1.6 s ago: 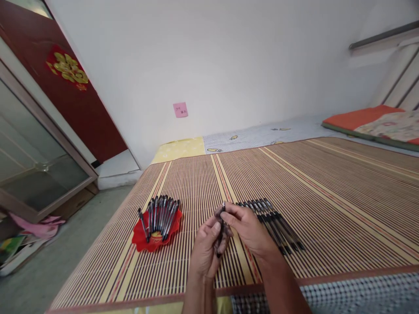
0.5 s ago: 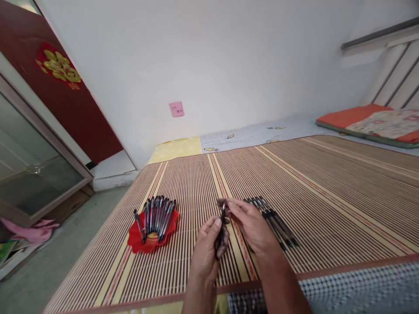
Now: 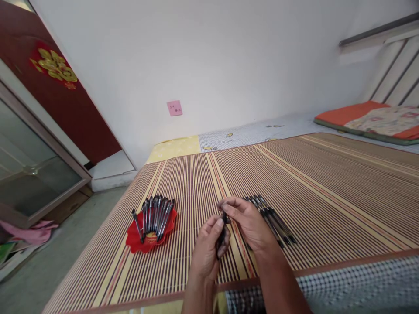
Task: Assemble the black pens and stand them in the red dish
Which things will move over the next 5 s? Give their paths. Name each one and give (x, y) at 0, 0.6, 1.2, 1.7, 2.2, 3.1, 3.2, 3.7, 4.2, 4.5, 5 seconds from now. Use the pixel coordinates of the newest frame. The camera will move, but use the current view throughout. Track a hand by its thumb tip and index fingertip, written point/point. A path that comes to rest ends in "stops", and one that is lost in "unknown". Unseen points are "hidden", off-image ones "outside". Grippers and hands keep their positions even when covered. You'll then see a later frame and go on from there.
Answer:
black pen: (221, 234) (221, 233) (221, 232) (221, 233) (221, 234) (197, 227) (198, 227) (207, 226) (219, 221) (219, 222) (215, 230)
clear and black pen cap: hidden hidden hidden hidden hidden hidden (220, 216) (224, 201) (228, 199) (225, 202) (220, 209)
left hand: (223, 218)/(224, 221) (223, 218)/(223, 222) (224, 218)/(223, 222) (223, 218)/(223, 223) (223, 218)/(223, 222) (198, 214)/(198, 217) (198, 213)/(198, 216) (210, 216)/(209, 216) (222, 219)/(222, 221) (222, 221)/(221, 222) (217, 224)/(219, 216)
right hand: (222, 206)/(222, 207) (224, 204)/(222, 203) (227, 200)/(221, 200) (225, 202)/(221, 202) (223, 205)/(221, 207) (219, 221)/(219, 220) (220, 223)/(219, 222) (223, 204)/(221, 199) (226, 201)/(227, 195) (224, 204)/(223, 196) (219, 212)/(216, 206)

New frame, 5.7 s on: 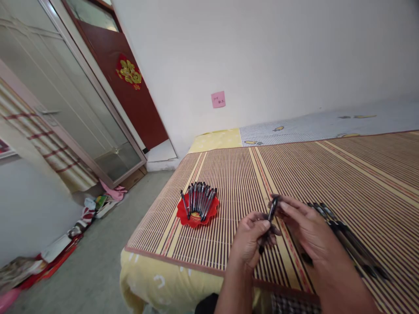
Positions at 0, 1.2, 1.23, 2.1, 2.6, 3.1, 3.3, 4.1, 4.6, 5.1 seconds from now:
black pen: (268, 223) (214, 205) (215, 205) (222, 200) stops
black pen: hidden hidden hidden hidden hidden (297, 238) (297, 238) (297, 238) (292, 231) (269, 230)
clear and black pen cap: (274, 206) (219, 195) stops
left hand: (271, 221)/(266, 219) (209, 205)/(210, 200) (209, 205)/(210, 200) (214, 196)/(236, 194) (207, 199)/(236, 190) (226, 203)/(240, 194) (205, 207)/(216, 193) (211, 198)/(220, 194) (221, 197)/(229, 194) (233, 199)/(238, 199)
right hand: (278, 203)/(275, 197) (280, 199)/(279, 197) (280, 199)/(278, 197) (279, 195)/(271, 195) (306, 189)/(270, 190) (231, 210)/(231, 195) (201, 230)/(207, 203) (268, 233)/(260, 229) (300, 243)/(298, 243) (277, 248)/(273, 241)

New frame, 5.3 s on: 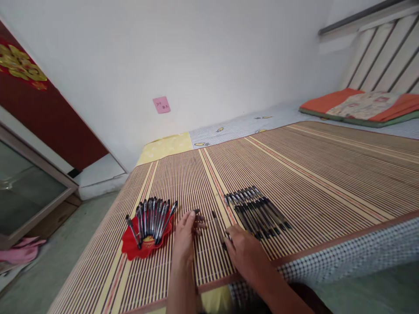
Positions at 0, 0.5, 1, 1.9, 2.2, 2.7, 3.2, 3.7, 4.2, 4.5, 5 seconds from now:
black pen: (219, 230) (219, 230) (229, 227) (217, 230) (206, 223) (204, 219) (193, 210) (201, 211) (209, 215) (208, 215) (199, 215)
thin pen ink refill: hidden hidden hidden (218, 222) (213, 223) (216, 215) (202, 200) (212, 201) (228, 203) (217, 205) (213, 208)
left hand: (195, 211)/(197, 212) (195, 211)/(197, 213) (196, 211)/(198, 214) (215, 222)/(212, 223) (212, 226)/(207, 218) (206, 220)/(203, 221) (203, 208)/(203, 211) (213, 213)/(210, 215) (214, 211)/(217, 212) (209, 210)/(215, 213) (204, 212)/(206, 213)
right hand: (230, 236)/(227, 235) (244, 229)/(238, 228) (239, 231)/(237, 231) (229, 230)/(224, 229) (221, 229)/(217, 229) (221, 224)/(217, 220) (204, 206)/(203, 204) (218, 187)/(213, 188) (225, 184)/(223, 189) (215, 198)/(215, 205) (210, 206)/(208, 211)

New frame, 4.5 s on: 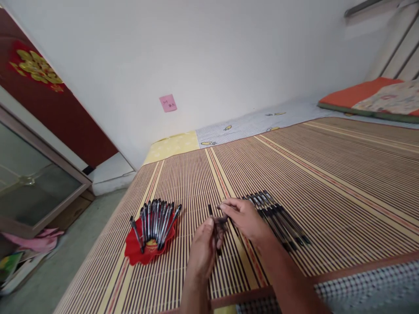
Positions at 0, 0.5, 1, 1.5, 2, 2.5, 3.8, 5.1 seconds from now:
black pen: (213, 223) (204, 222) (211, 240) (211, 239) (211, 239) (212, 242) (202, 227) (208, 231)
thin pen ink refill: (224, 212) (219, 215) (213, 219) hidden hidden hidden (211, 215) (231, 205)
left hand: (214, 218)/(221, 221) (208, 220)/(211, 220) (215, 224)/(218, 231) (213, 222)/(214, 222) (209, 226)/(213, 242) (210, 224)/(215, 226) (212, 226)/(210, 226) (208, 222)/(215, 217)
right hand: (221, 205)/(222, 212) (216, 212)/(214, 217) (212, 205)/(212, 215) (204, 211)/(204, 219) (209, 209)/(202, 218) (204, 210)/(204, 221) (210, 216)/(213, 219) (236, 188)/(238, 190)

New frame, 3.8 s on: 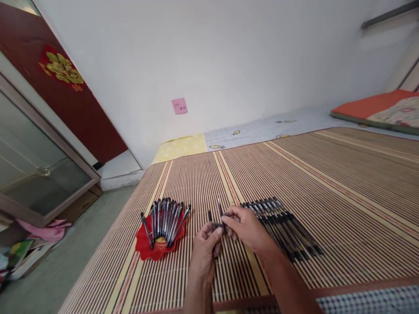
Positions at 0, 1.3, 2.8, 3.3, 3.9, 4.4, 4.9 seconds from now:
black pen: (212, 228) (219, 231) (225, 234) (222, 238) (227, 241) stops
thin pen ink refill: (222, 216) (244, 207) (231, 212) (222, 213) hidden hidden hidden
left hand: (223, 227)/(220, 228) (220, 223)/(225, 219) (226, 229)/(229, 226) (223, 227)/(225, 229) (227, 226)/(231, 231) stops
right hand: (221, 217)/(224, 221) (250, 192)/(251, 194) (234, 202)/(229, 202) (232, 204)/(224, 204) (225, 210)/(223, 211) (225, 208)/(224, 209) (228, 205)/(225, 209)

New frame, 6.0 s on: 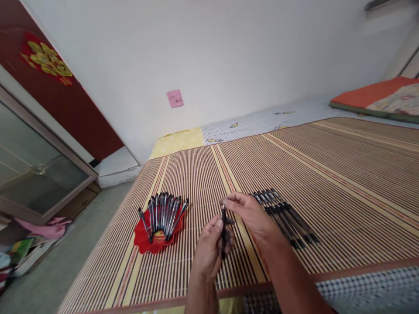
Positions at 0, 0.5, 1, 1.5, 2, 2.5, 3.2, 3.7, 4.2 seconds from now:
black pen: (224, 232) (203, 221) (204, 224) (208, 225) (212, 225) (221, 225) (220, 225) (219, 226) (212, 218)
clear and black pen cap: hidden (244, 200) (240, 198) (231, 204) (234, 192) (228, 192) (222, 204) (219, 205) (212, 203)
left hand: (225, 219)/(228, 224) (204, 213)/(200, 211) (206, 212)/(203, 213) (207, 212)/(207, 215) (211, 213)/(216, 215) (224, 215)/(228, 218) (223, 218)/(226, 219) (221, 221)/(219, 213) (213, 218)/(210, 215)
right hand: (223, 200)/(223, 203) (205, 203)/(197, 206) (239, 207)/(234, 209) (233, 212)/(231, 212) (232, 196)/(230, 190) (228, 195)/(227, 183) (224, 206)/(218, 197) (220, 213)/(219, 206) (219, 204)/(219, 200)

